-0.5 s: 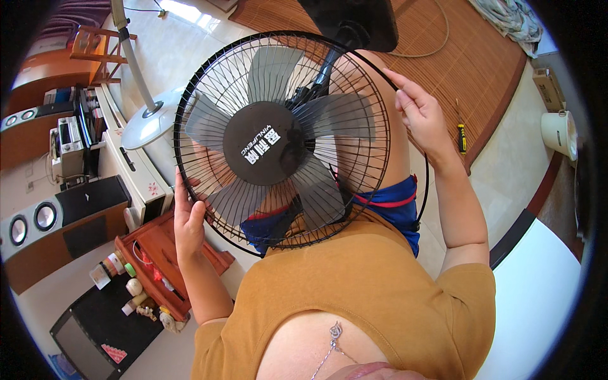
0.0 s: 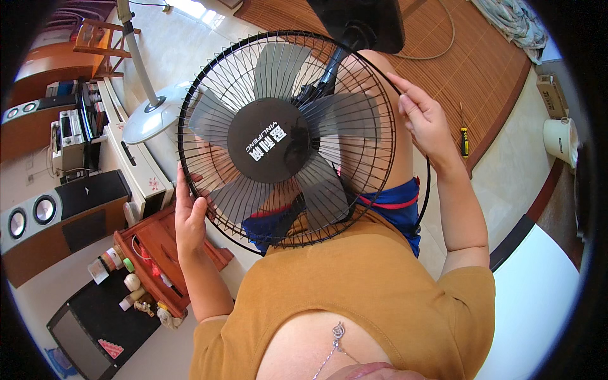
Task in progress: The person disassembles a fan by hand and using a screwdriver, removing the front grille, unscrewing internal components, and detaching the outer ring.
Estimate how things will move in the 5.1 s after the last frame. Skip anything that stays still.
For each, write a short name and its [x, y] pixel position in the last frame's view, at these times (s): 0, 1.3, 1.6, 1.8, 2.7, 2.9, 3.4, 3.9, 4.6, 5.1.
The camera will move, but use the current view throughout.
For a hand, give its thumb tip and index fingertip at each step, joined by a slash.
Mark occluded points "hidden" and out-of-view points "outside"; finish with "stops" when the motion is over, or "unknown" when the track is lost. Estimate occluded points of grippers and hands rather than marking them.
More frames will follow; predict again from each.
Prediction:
black plastic outer ring: [369, 62] [362, 58] [359, 57] [350, 50] [320, 35] [327, 38] [310, 35] [248, 46] [194, 63] [172, 72]
left hand: [205, 195]/[182, 165] [194, 191]/[190, 171] [196, 193]/[187, 175] [199, 192]/[186, 174] [207, 198]/[190, 182] [208, 197]/[194, 181] [206, 200]/[189, 186] [183, 188]/[186, 172] [183, 203]/[163, 187] [172, 195]/[157, 177]
right hand: [402, 101]/[390, 79] [405, 145]/[397, 112] [408, 143]/[400, 111] [411, 137]/[403, 107] [412, 113]/[402, 84] [407, 110]/[399, 85] [380, 121]/[387, 86] [426, 83]/[419, 57] [423, 33]/[410, 10] [421, 22]/outside

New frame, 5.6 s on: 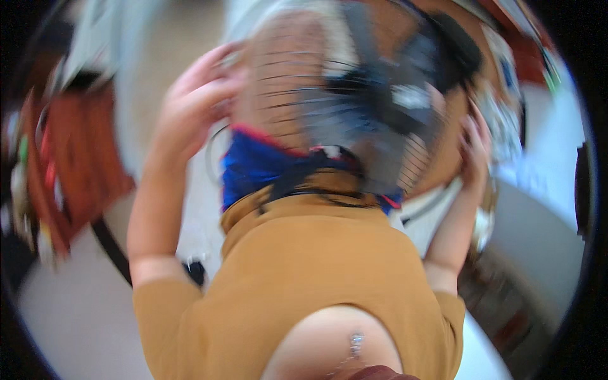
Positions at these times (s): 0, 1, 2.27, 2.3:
black desk fan with wire grille: [389, 100] [305, 58] [381, 94] [384, 94]
black plastic outer ring: [442, 38] [377, 45] [427, 62] [427, 60]
left hand: [236, 81]/[239, 48] [137, 63]/[154, 50] [197, 73]/[203, 49] [199, 74]/[206, 50]
right hand: [470, 119]/[472, 105] [393, 166]/[383, 165] [424, 104]/[417, 96] [421, 102]/[415, 95]

